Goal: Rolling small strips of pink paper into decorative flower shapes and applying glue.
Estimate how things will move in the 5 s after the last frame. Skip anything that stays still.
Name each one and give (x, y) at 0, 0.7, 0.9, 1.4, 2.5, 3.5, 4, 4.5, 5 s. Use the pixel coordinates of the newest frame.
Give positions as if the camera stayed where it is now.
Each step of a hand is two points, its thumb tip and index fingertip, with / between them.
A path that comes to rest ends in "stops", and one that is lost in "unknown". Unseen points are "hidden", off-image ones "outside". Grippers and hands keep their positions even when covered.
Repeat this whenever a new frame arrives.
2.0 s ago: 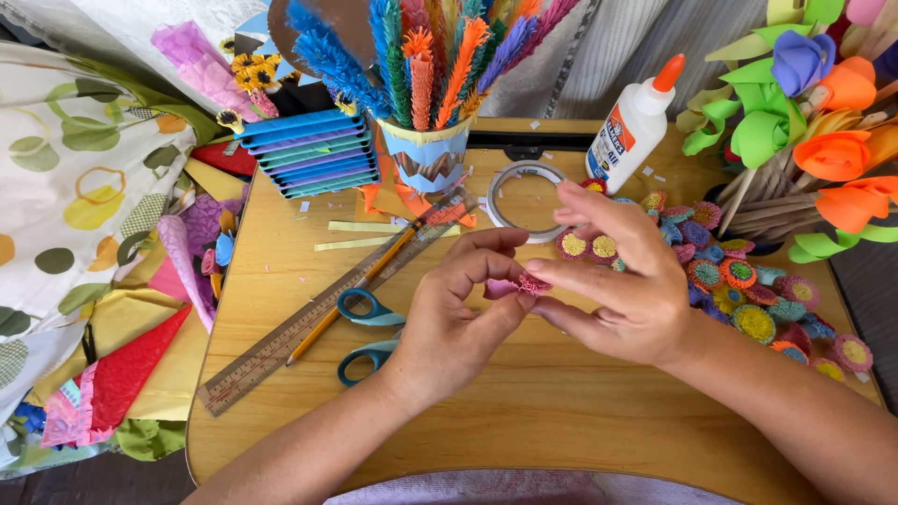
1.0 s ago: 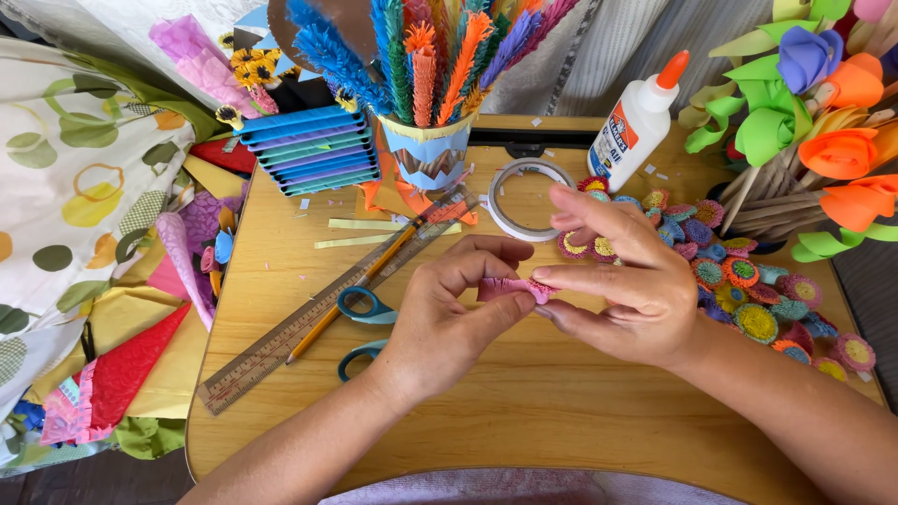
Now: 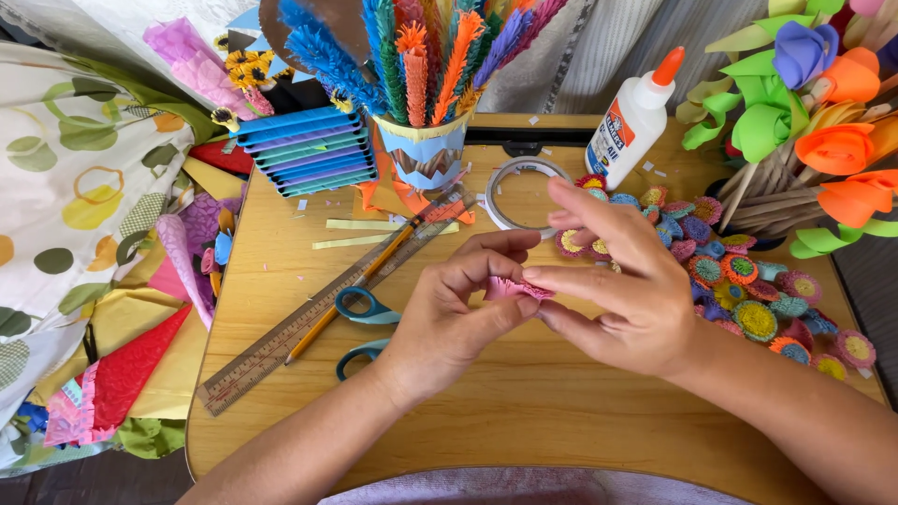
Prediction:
pink fringed paper flower roll: (528, 290) (529, 289) (533, 297) (545, 305) (532, 281) (534, 281) (520, 279) (516, 269) (525, 281)
left hand: (535, 304)/(534, 294) (529, 297)/(514, 301) (531, 306)/(521, 311) (538, 317)/(549, 306) (526, 286)/(525, 283) (525, 291)/(519, 242) (527, 292)/(500, 240) (512, 276)/(478, 229) (533, 291)/(488, 248)
right hand: (531, 294)/(529, 275) (540, 294)/(533, 276) (542, 308)/(533, 285) (543, 327)/(536, 294) (539, 280)/(538, 260) (536, 291)/(534, 264) (522, 287)/(528, 268) (519, 296)/(527, 258) (522, 298)/(548, 299)

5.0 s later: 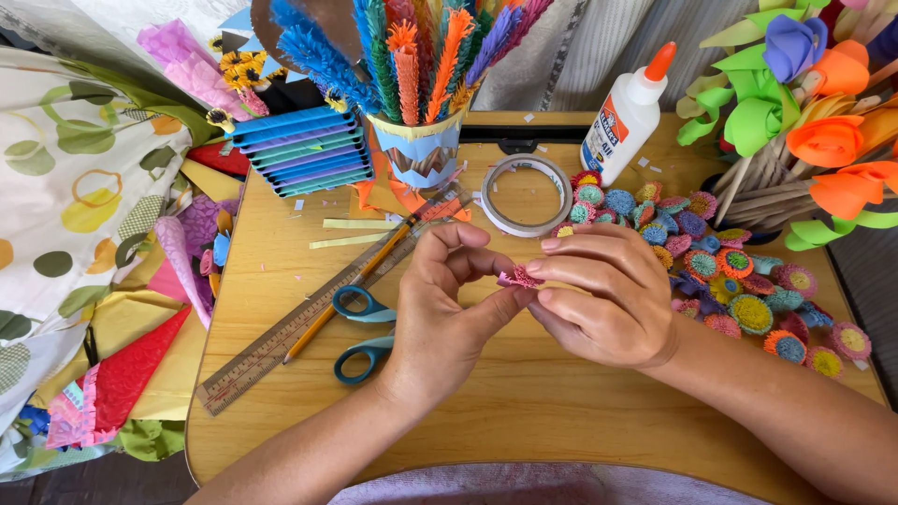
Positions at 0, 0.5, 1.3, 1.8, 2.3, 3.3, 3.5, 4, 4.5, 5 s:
pink fringed paper flower roll: (521, 278) (523, 280) (520, 268) (558, 268) (583, 282) (568, 303) (568, 304) (566, 308) (566, 303) (567, 311)
left hand: (529, 288)/(484, 245) (530, 291)/(484, 250) (510, 270)/(519, 246) (500, 258)/(507, 242) (561, 313)/(564, 304) (563, 317)/(560, 303) (563, 316)/(559, 303) (558, 325)/(560, 310) (538, 309)/(540, 291) (541, 323)/(555, 311)
right hand: (517, 294)/(544, 295) (526, 286)/(532, 294) (540, 268)/(534, 252) (571, 269)/(568, 250) (580, 306)/(590, 286) (565, 320)/(567, 308) (562, 321)/(566, 309) (573, 324)/(567, 319) (574, 314)/(575, 297) (570, 328)/(572, 308)

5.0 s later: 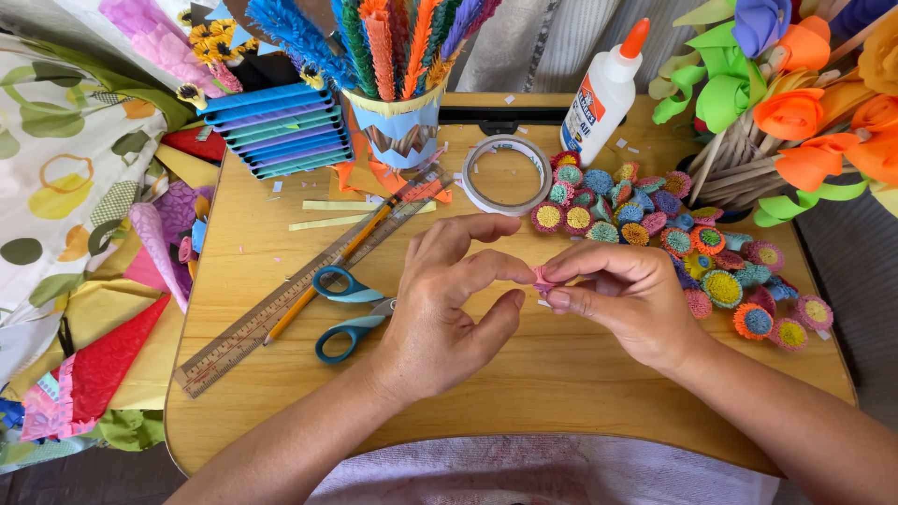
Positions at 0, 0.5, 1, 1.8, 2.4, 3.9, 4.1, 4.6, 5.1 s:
pink fringed paper flower roll: (543, 282) (542, 298) (542, 307) (544, 275) (545, 276) (529, 292) (525, 295) (544, 277) (546, 280)
left hand: (516, 293)/(529, 280) (525, 292)/(521, 290) (529, 300)/(519, 286) (539, 286)/(536, 276) (542, 285)/(537, 275) (523, 297)/(527, 289) (517, 296)/(522, 286) (508, 280)/(517, 273) (514, 289)/(543, 267)
right hand: (546, 300)/(549, 281) (548, 316)/(544, 299) (552, 322)/(542, 306) (543, 297)/(546, 277) (544, 295)/(546, 282) (539, 303)/(528, 311) (540, 303)/(526, 312) (551, 291)/(552, 275) (554, 290)/(553, 270)

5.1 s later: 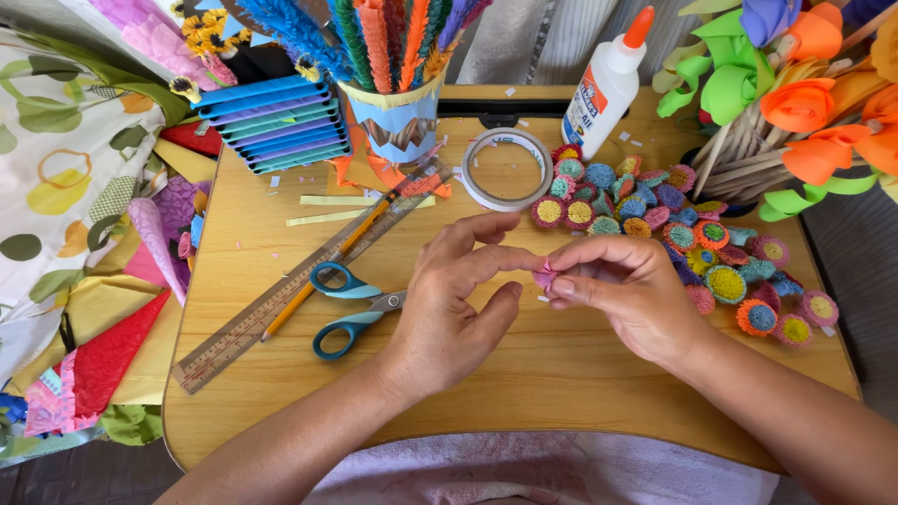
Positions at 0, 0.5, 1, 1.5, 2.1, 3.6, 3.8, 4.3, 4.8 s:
pink fringed paper flower roll: (546, 276) (633, 212) (645, 213) (622, 219) (636, 218) (639, 224) (638, 224) (639, 225) (637, 201)
white glue bottle with orange cap: (603, 91) (627, 89) (582, 79) outside (635, 8) (622, 30) (623, 30) (625, 31) (608, 14)
left hand: (513, 286)/(542, 263) (596, 160)/(634, 142) (579, 129)/(590, 96) (691, 37)/outside (661, 87)/(647, 30) (654, 92)/(636, 36) (657, 90)/(639, 37) (658, 95)/(650, 37) (651, 65)/(638, 23)
right hand: (554, 286)/(552, 266) (652, 234)/(652, 211) (666, 223)/(663, 202) (642, 229)/(636, 208) (646, 240)/(654, 216) (637, 246)/(647, 220) (637, 244)/(647, 219) (639, 243)/(648, 215) (660, 208)/(648, 193)

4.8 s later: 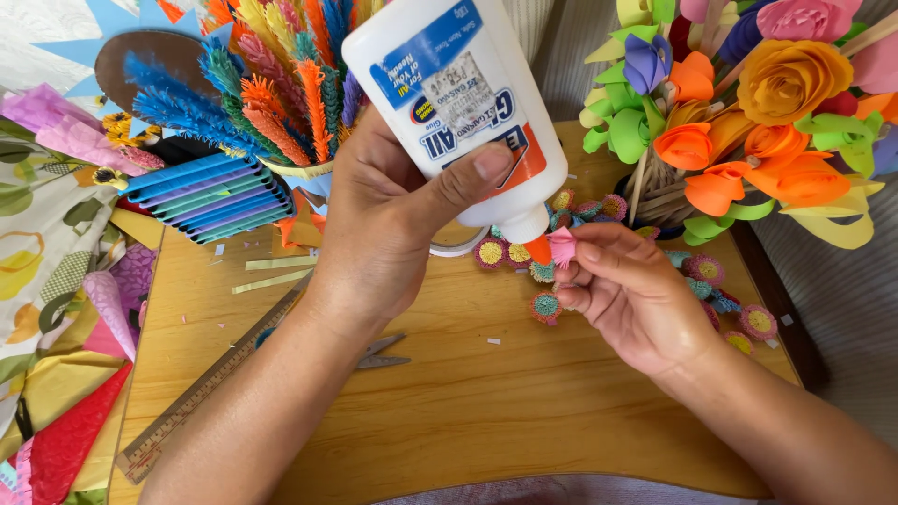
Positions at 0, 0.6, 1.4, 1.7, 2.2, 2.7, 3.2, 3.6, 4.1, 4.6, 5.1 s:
pink fringed paper flower roll: (561, 247) (563, 255) (547, 269) (481, 355) (474, 366) (476, 361) (544, 283) (530, 296) (515, 306) stops
white glue bottle with orange cap: (457, 112) (470, 118) (467, 104) (540, 163) (534, 115) (572, 86) (554, 145) stops
left hand: (502, 157)/(493, 114) (525, 172)/(510, 140) (534, 179)/(503, 113) (476, 155)/(532, 136) (522, 171)/(541, 153) (552, 163)/(540, 177) (522, 201)/(546, 194) (487, 299)/(495, 274) (501, 307)/(504, 290) (496, 301)/(497, 302) (491, 304)/(499, 305)
right hand: (582, 253)/(571, 238) (585, 257)/(574, 243) (570, 277)/(557, 258) (494, 370)/(484, 354) (487, 380)/(476, 367) (489, 377)/(479, 361) (563, 293)/(555, 274) (551, 302)/(538, 280) (540, 307)/(529, 285) stops

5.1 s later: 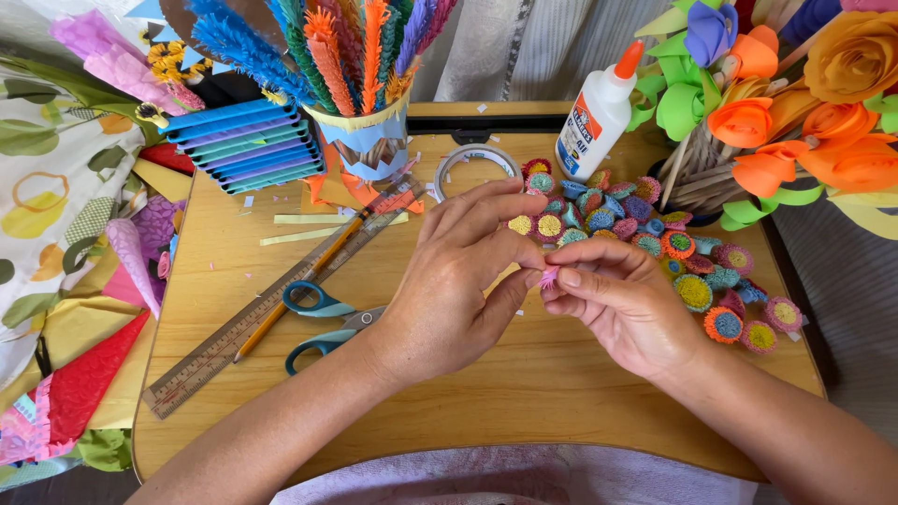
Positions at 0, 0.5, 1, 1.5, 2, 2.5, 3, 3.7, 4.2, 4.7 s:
pink fringed paper flower roll: (549, 276) (553, 275) (561, 261) (555, 272) (557, 271) (554, 270) (555, 276) (551, 290) (544, 298) (541, 307)
left hand: (531, 268)/(540, 268) (540, 268)/(542, 273) (530, 256)/(536, 237) (556, 288)/(549, 231) (544, 282)/(534, 279) (552, 280)/(547, 265) (550, 281)/(546, 275) (549, 291)/(539, 296) (542, 300)/(537, 301) (540, 308)/(532, 310)
right hand: (566, 279)/(556, 258) (569, 279)/(560, 255) (578, 276)/(580, 251) (573, 282)/(568, 258) (574, 278)/(566, 256) (564, 287)/(560, 262) (563, 293)/(565, 274) (559, 306)/(559, 287) (552, 315)/(551, 295) (552, 326)/(546, 306)

